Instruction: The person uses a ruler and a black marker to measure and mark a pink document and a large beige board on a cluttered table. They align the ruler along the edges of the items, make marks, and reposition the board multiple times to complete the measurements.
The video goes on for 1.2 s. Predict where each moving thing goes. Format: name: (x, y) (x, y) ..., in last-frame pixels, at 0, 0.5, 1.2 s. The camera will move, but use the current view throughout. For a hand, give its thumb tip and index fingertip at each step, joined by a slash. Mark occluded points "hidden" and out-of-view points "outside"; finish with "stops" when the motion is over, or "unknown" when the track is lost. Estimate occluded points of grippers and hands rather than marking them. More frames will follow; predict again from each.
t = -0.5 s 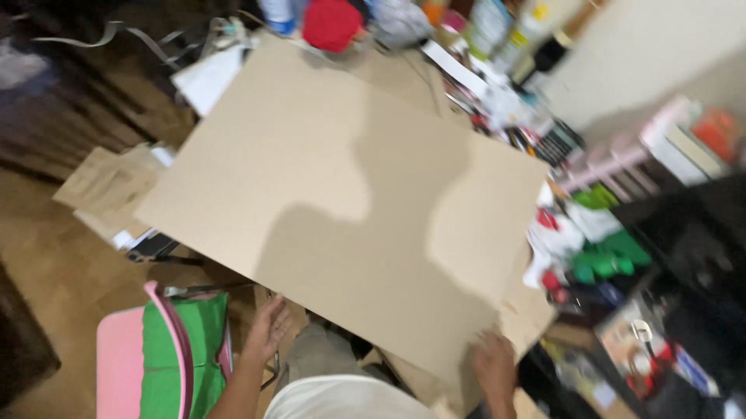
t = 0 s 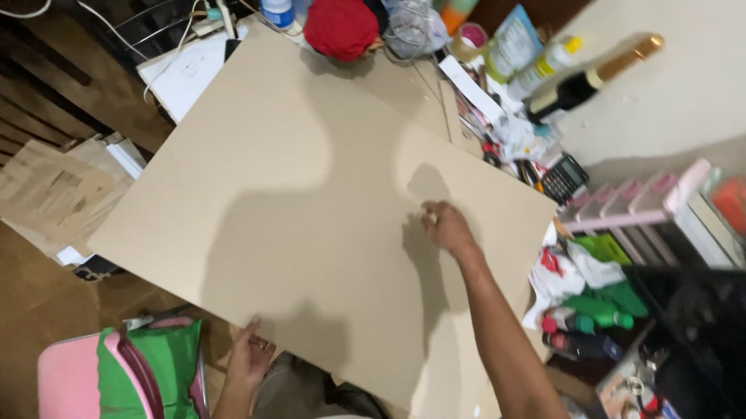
large beige board: (326, 227) (319, 210) (318, 216)
left hand: (259, 319)/(256, 322) (243, 286)/(234, 281) (245, 307)/(240, 301)
right hand: (423, 217)/(423, 206) (410, 130)/(409, 116) (385, 125)/(405, 109)

